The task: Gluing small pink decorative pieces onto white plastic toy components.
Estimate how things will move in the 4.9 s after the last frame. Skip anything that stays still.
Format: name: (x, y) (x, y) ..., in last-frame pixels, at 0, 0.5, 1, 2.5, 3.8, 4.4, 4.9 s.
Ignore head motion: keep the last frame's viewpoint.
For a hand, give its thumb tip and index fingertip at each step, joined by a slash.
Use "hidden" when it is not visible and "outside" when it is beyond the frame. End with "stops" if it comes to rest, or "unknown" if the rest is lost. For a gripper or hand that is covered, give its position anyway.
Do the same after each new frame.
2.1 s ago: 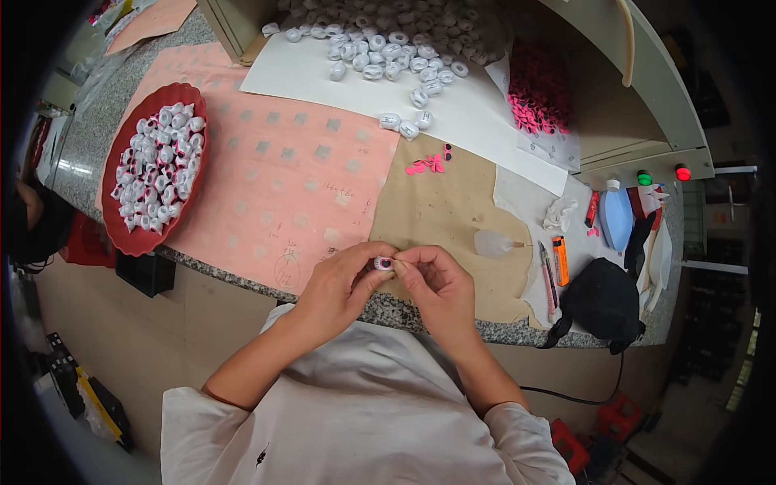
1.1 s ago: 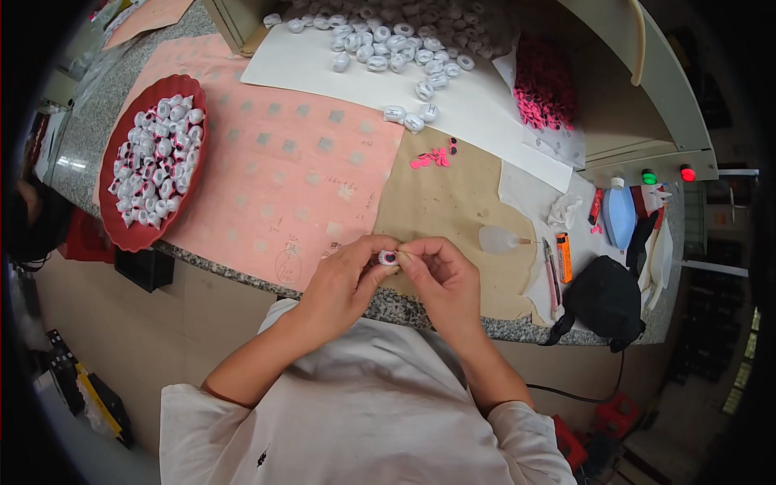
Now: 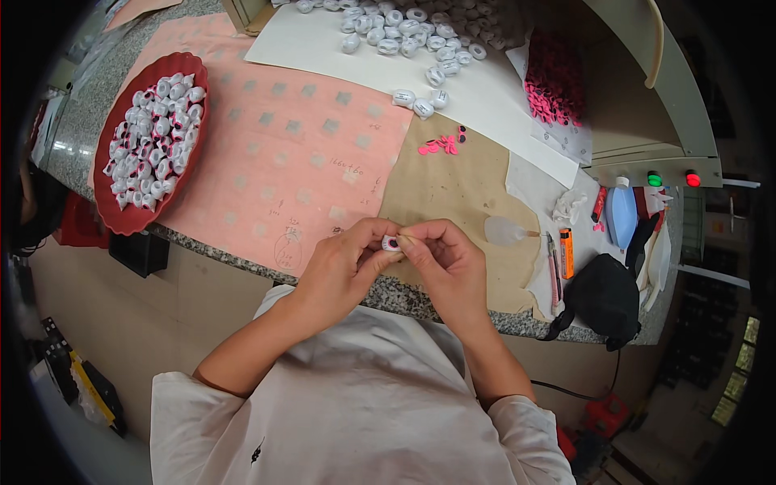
white toy head with pink sunglasses: (390, 244) (390, 243) (389, 241) (385, 245) (387, 249) (371, 219) (236, 254)
small metal blade: (399, 236) (400, 241) (400, 238) (388, 251) (390, 249) (417, 223) (386, 287)
left hand: (393, 253)/(392, 233) (393, 253)/(393, 233) (392, 252)/(393, 231) (389, 257)/(392, 232) (391, 261)/(394, 235) (371, 241)/(377, 208) (220, 260)/(246, 234)
right hand: (408, 243)/(406, 234) (410, 246)/(408, 237) (408, 241)/(406, 235) (403, 253)/(404, 243) (405, 253)/(408, 244) (427, 235)/(430, 228) (403, 298)/(406, 292)

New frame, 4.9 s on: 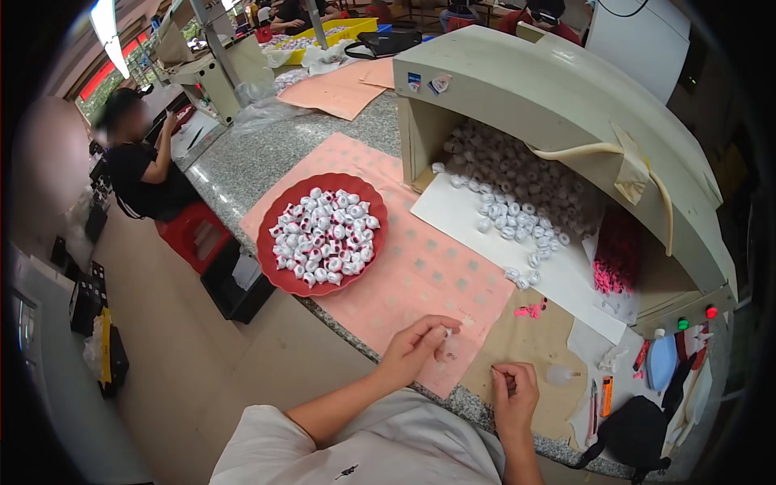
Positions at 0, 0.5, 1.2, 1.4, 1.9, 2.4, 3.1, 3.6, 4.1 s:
small metal blade: (492, 367) (471, 384) (432, 413) (431, 409) (440, 425) (455, 441) (650, 428) hidden hidden
left hand: (440, 332)/(452, 326) (299, 310)/(274, 282) (236, 393)/(223, 381) (242, 389)/(232, 377) (231, 405)/(220, 390) (267, 416)/(256, 397) unknown
right hand: (498, 374)/(501, 371) (475, 388)/(477, 387) (435, 419)/(440, 413) (433, 414)/(438, 408) (444, 430)/(448, 425) (465, 445)/(468, 442) (657, 430)/(658, 427) (675, 397)/(676, 395) (589, 375)/(606, 356)

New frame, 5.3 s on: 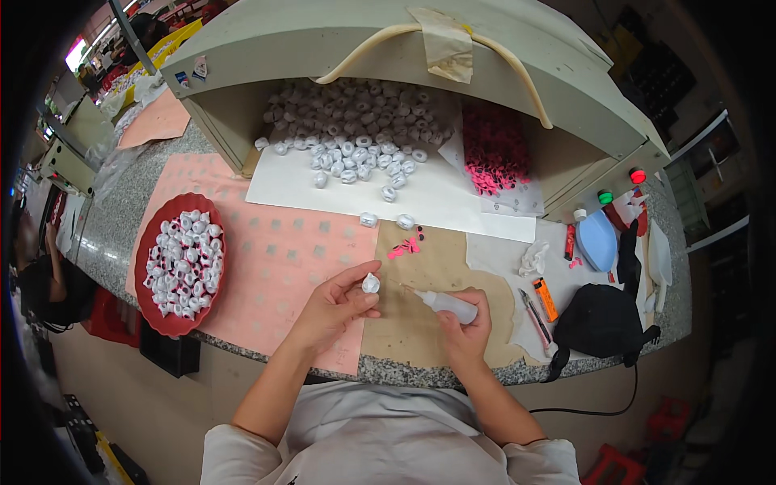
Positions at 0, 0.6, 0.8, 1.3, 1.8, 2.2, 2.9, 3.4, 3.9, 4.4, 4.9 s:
white plastic toy head: (371, 284) (379, 283) (379, 284) (381, 285) (380, 284) (380, 284) (380, 283) (380, 279) (368, 269) stops
translucent glue bottle: (450, 306) (438, 311) (438, 311) (438, 311) (434, 314) (437, 311) (438, 311) (442, 307) (452, 276) (420, 245) (415, 269)
left hand: (370, 293)/(376, 264) (379, 292)/(381, 267) (380, 292)/(382, 268) (384, 294)/(385, 268) (387, 293)/(388, 266) (392, 293)/(394, 264) (396, 293)/(395, 270) (394, 290)/(394, 268) (368, 280)/(371, 258) (337, 278)/(341, 256) (339, 281)/(342, 256)
right hand: (441, 306)/(450, 298) (426, 309)/(437, 299) (425, 309)/(437, 299) (426, 310)/(438, 300) (425, 310)/(438, 301) (434, 307)/(446, 300) (439, 308)/(452, 300) (441, 304)/(454, 298) (438, 279)/(452, 270) (396, 249)/(402, 238) (390, 270)/(397, 259)

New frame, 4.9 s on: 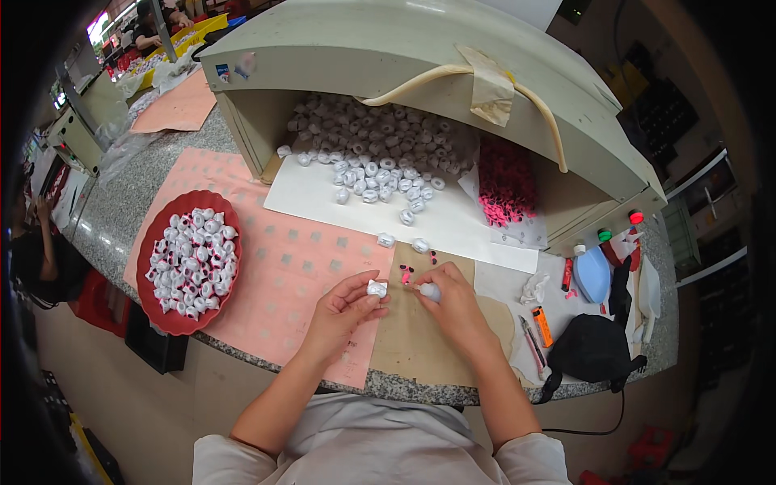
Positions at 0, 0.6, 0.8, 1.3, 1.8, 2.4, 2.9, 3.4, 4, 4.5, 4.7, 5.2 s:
white plastic toy head: (377, 289) (397, 299) (400, 300) (408, 304) (415, 306) (414, 304) (403, 328) hidden hidden hidden hidden hidden
white plastic toy head: (386, 240) (386, 240) (386, 240) (386, 240) (386, 240) (386, 240) (386, 240) (386, 240) (379, 297) (380, 306) (382, 308) (390, 310)
translucent glue bottle: (429, 291) (442, 303) (441, 303) (441, 310) (446, 308) (445, 306) (446, 334) (471, 321) (459, 340) (450, 329) stops
tiny pink sunglasses: (409, 287) (403, 305) (402, 306) (411, 311) (416, 313) (417, 310) hidden hidden hidden hidden hidden hidden
left hand: (373, 297)/(376, 274) (395, 310)/(397, 286) (396, 314)/(400, 288) (400, 311)/(404, 294) (408, 312)/(413, 298) (409, 309)/(414, 297) (387, 341)/(395, 324) (283, 281)/(275, 253) (348, 316)/(363, 297) (377, 317)/(383, 291) (393, 317)/(396, 291) (403, 319)/(406, 295)
right hand: (418, 291)/(424, 280) (415, 310)/(414, 305) (414, 312)/(416, 309) (413, 313)/(420, 298) (417, 317)/(420, 302) (416, 314)/(421, 300) (407, 344)/(406, 328) (451, 319)/(459, 309) (457, 343)/(456, 336) (451, 330)/(455, 322) stops

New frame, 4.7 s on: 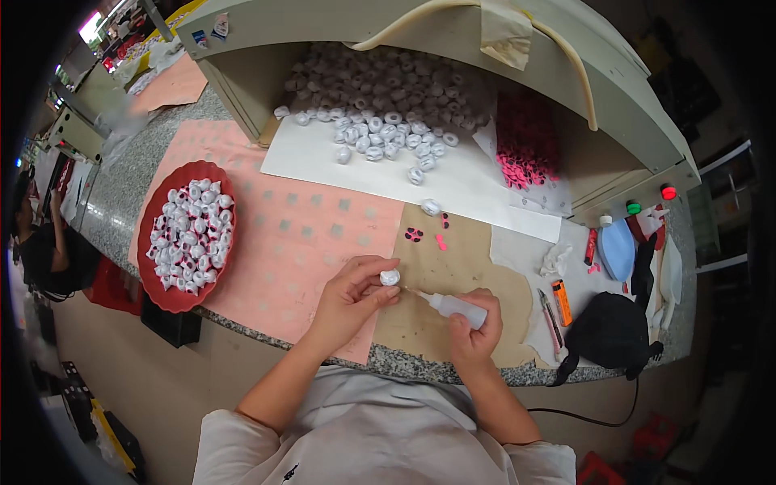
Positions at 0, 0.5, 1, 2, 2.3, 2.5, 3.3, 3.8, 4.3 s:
white plastic toy head: (389, 278) (400, 280) (401, 279) (407, 278) (407, 277) (406, 276) (389, 270) (387, 272) (394, 277)
translucent glue bottle: (458, 309) (464, 311) (460, 311) (478, 307) (482, 303) (481, 306) (451, 240) (444, 260) (449, 284)
tiny pink sunglasses: (440, 242) (440, 242) (440, 242) (440, 242) (440, 242) (440, 242) (436, 251) (433, 257) (415, 281)
left hand: (393, 293)/(397, 263) (405, 295)/(409, 267) (405, 294)/(410, 265) (416, 294)/(419, 267) (417, 293)/(420, 268) (417, 291)/(419, 266) (385, 290)/(385, 258) (378, 287)/(379, 256) (385, 291)/(389, 262)
right hand: (455, 311)/(465, 300) (459, 312)/(469, 303) (455, 310)/(464, 302) (474, 305)/(484, 299) (475, 301)/(486, 298) (476, 302)/(486, 299) (436, 251)/(447, 235) (428, 265)/(431, 248) (419, 289)/(419, 282)

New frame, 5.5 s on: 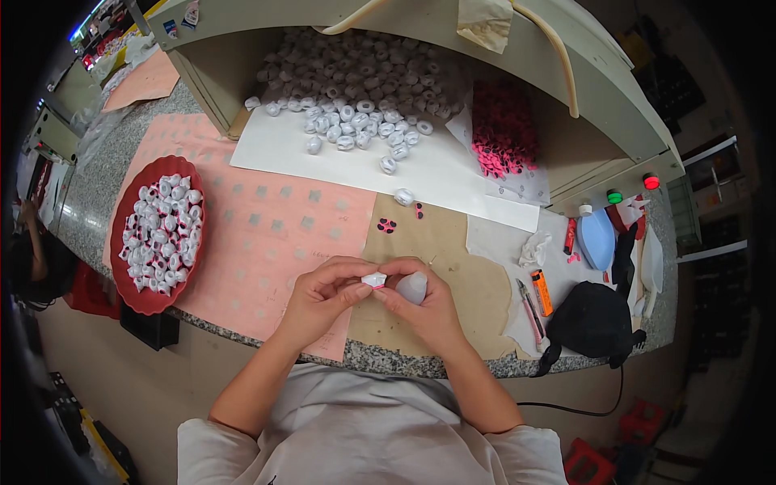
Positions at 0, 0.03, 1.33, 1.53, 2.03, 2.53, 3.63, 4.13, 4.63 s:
white plastic toy head: (373, 279) (374, 279) (185, 302) hidden hidden hidden hidden hidden hidden
white plastic toy head: (404, 196) (404, 196) (404, 196) (404, 196) (404, 196) (404, 196) (363, 263) stops
translucent glue bottle: (412, 286) (413, 286) (435, 326) (438, 344) (425, 314) (463, 304) (442, 292) (438, 294) (437, 297)
left hand: (365, 291)/(373, 270) (365, 290)/(373, 270) (191, 315)/(176, 283) (120, 448)/(86, 415) unknown
right hand: (380, 292)/(386, 276) (380, 293)/(385, 275) (430, 309)/(409, 302) (424, 320)/(406, 313) (415, 299)/(406, 294) (440, 298)/(453, 286) (435, 295)/(446, 280) (429, 297)/(441, 282) (428, 299)/(441, 286)

